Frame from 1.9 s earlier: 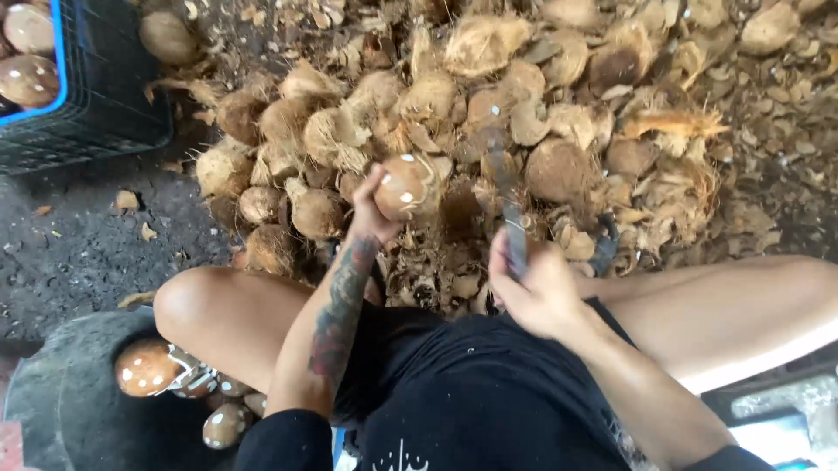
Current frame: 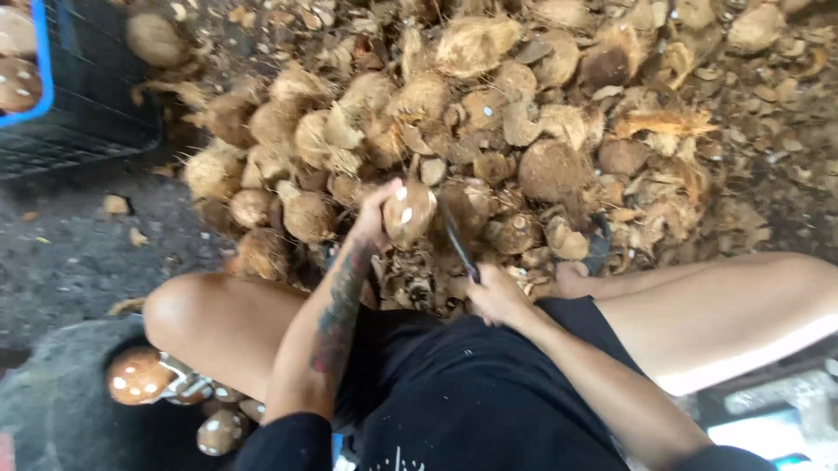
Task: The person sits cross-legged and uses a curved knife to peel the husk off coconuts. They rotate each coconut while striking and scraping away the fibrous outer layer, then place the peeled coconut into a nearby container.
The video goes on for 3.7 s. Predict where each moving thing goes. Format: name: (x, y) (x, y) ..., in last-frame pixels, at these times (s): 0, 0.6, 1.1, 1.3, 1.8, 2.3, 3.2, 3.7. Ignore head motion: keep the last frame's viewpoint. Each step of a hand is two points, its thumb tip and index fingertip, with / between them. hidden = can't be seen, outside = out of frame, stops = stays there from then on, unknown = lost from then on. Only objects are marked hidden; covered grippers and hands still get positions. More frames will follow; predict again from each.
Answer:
peeled brown coconut with white spots: (409, 212) (407, 201) (403, 190) (398, 192) (401, 193) stops
curved knife: (457, 242) (449, 239) (441, 235) (497, 234) (479, 238) (476, 238) (510, 211) (478, 228)
left hand: (395, 178)/(411, 183) (394, 171)/(407, 174) (402, 182)/(408, 153) (402, 180)/(399, 161) (389, 174)/(403, 175) (381, 180)/(417, 164) (380, 170)/(409, 162) (375, 160)/(408, 160)
right hand: (462, 289)/(469, 293) (500, 307)/(507, 316) (447, 297)/(455, 304) (486, 330)/(499, 326) (476, 269)/(490, 287) (470, 286)/(480, 301) (489, 277)/(491, 286) (471, 269)/(473, 267)

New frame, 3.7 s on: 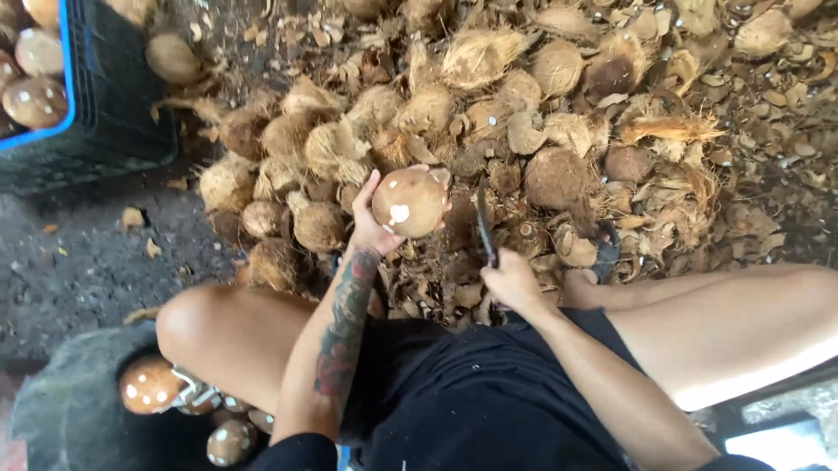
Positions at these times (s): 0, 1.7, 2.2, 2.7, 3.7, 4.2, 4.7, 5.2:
peeled brown coconut with white spots: (409, 203) outside outside outside (221, 412) (241, 414) (262, 415) (262, 415)
curved knife: (486, 233) (522, 177) stops
right hand: (478, 272)/(481, 271) (98, 227)/(22, 172) outside (80, 410)/(80, 384) (170, 347)/(173, 338) (136, 243)/(136, 242) (514, 88)/(514, 88) (544, 193)/(552, 195)

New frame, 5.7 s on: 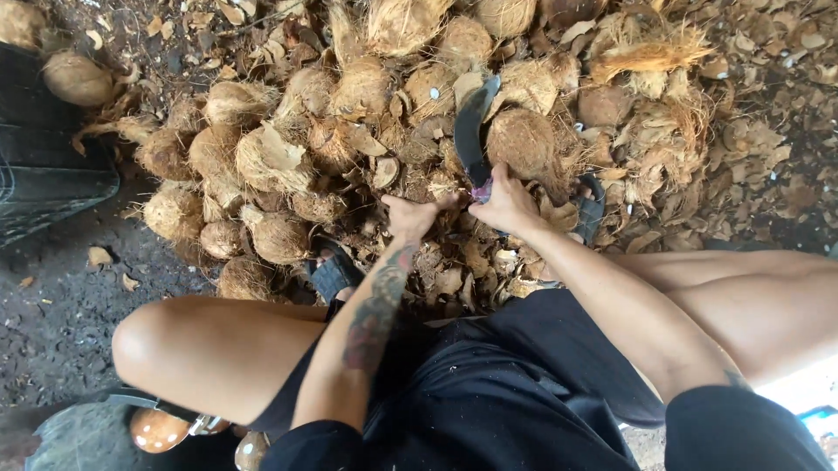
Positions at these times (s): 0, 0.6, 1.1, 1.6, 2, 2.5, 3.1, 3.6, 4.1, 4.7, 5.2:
curved knife: (470, 141) (495, 180) (441, 198) (625, 413) (429, 279) (471, 258) (447, 131) (411, 204) stops
fibrous brown coconut: (429, 194) (429, 217) (396, 216) (371, 215) (360, 198) (333, 200) (375, 227) (391, 246) (399, 250) (399, 246) (376, 231)
strip of coconut husk: hidden hidden hidden hidden hidden hidden hidden hidden hidden (387, 246) (604, 127)
left hand: (459, 199)/(399, 198) (430, 196)/(403, 188) (344, 201)/(370, 193) (326, 206)/(352, 194) (315, 195)/(341, 184) (277, 191)/(332, 173) (320, 214)/(368, 195) (354, 205)/(400, 206) (378, 202)/(418, 207) (362, 205)/(410, 200) (332, 211)/(376, 186)
right hand: (474, 210)/(491, 187) (458, 225)/(476, 207) (430, 251)/(452, 233) (478, 382)/(486, 374) (459, 315)/(480, 344) (496, 286)/(505, 279) (459, 186)/(480, 152) (354, 264)/(371, 238) (358, 210)/(381, 254) (403, 166)/(394, 223) outside/(696, 3)

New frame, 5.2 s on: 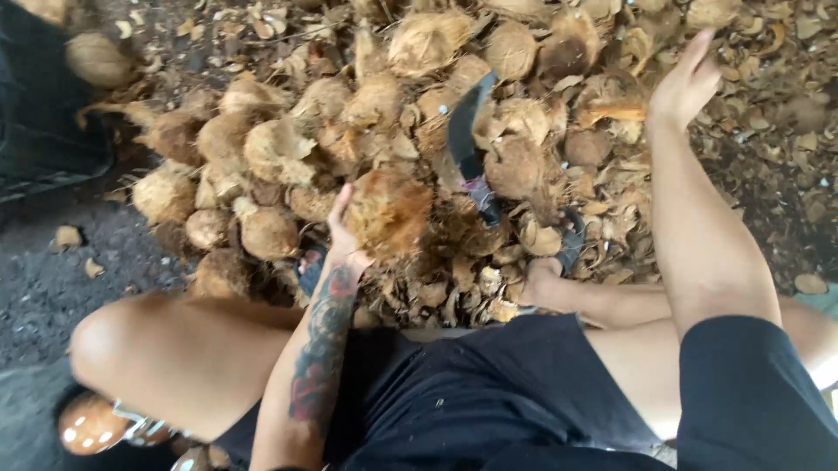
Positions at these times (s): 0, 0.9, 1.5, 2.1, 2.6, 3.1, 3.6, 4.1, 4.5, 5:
fibrous brown coconut: (388, 213) (397, 219) (410, 245) (425, 215) (409, 224) (410, 235) (415, 213) (396, 187) (414, 213) (385, 201)
strip of coconut husk: hidden hidden (403, 244) (555, 65) hidden hidden hidden hidden hidden hidden
bunch of coconut husk fibers: hidden hidden hidden hidden hidden (457, 209) (554, 88) (506, 190) (608, 74) (638, 105)
left hand: (350, 185)/(393, 172) (376, 176)/(403, 184) (419, 234)/(442, 185) (430, 222)/(443, 202) (406, 174)/(431, 185) (425, 196)/(436, 186) (387, 201)/(425, 165) (364, 159)/(388, 165) (384, 186)/(413, 192) (352, 181)/(373, 191)
right hand: (711, 40)/(678, 61) (391, 174)/(404, 221) (400, 117)/(413, 205) (674, 47)/(662, 23) (391, 186)/(395, 213) (511, 107)/(465, 185) (668, 16)/(615, 44) (404, 193)/(413, 153) (583, 66)/(589, 73) (629, 124)/(633, 116)

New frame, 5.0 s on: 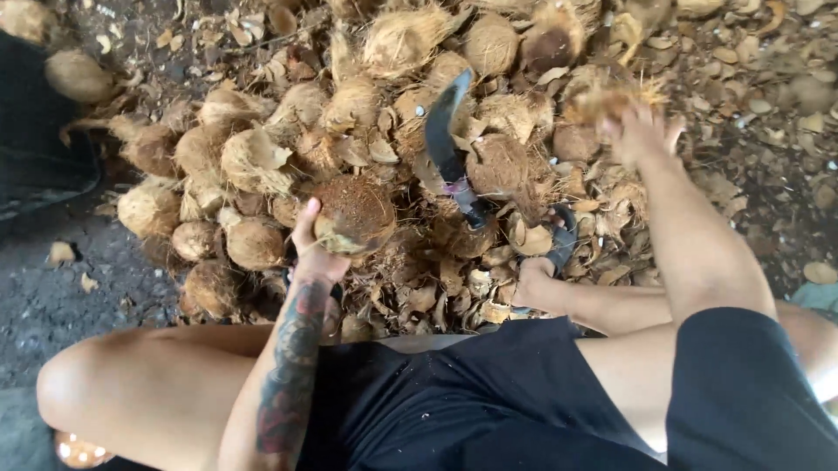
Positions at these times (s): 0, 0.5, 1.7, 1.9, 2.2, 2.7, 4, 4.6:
curved knife: (443, 144) (425, 144) (304, 348) (291, 464) (329, 333) (246, 406) (299, 355) (308, 349)
fibrous brown coconut: (352, 216) (333, 214) (347, 235) (340, 235) (348, 239) (341, 212) (333, 229) (326, 224)
left hand: (315, 198)/(340, 206) (290, 191)/(329, 181) (301, 215)/(337, 204) (299, 217)/(339, 207) (310, 213)/(346, 208) (300, 194)/(332, 178) (299, 220)/(322, 203) (293, 218)/(304, 202)
right hand: (609, 121)/(613, 112) (426, 190)/(461, 159) (407, 336)/(407, 337) (394, 356)/(392, 363) (406, 321)/(409, 320) (378, 337)/(382, 337) (396, 322)/(397, 324) (401, 312)/(408, 316)

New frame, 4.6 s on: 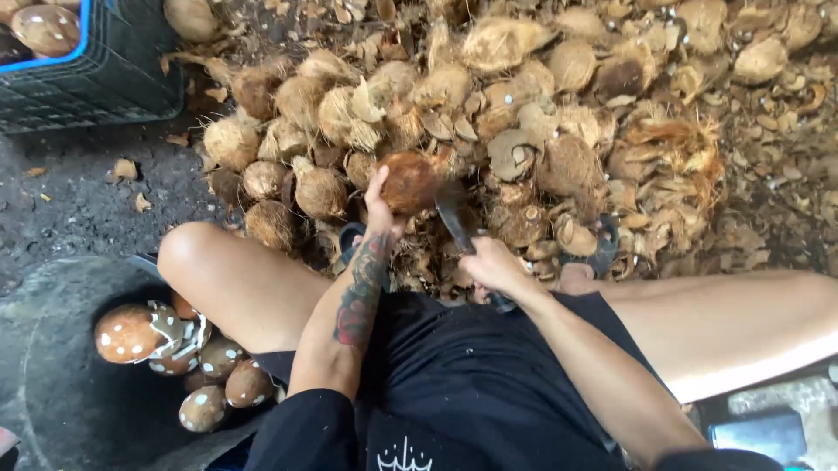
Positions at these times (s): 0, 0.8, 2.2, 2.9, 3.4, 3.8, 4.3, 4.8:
curved knife: (456, 225) (452, 226) (332, 147) outside outside outside outside outside
fibrous brown coconut: (407, 182) (412, 187) (189, 118) outside outside outside outside outside
left hand: (386, 167)/(388, 161) (396, 173)/(400, 161) (108, 139)/(177, 81) outside outside outside outside outside
right hand: (469, 266)/(473, 272) (461, 283)/(468, 285) (397, 237)/(390, 234) outside (192, 467)/outside outside outside outside

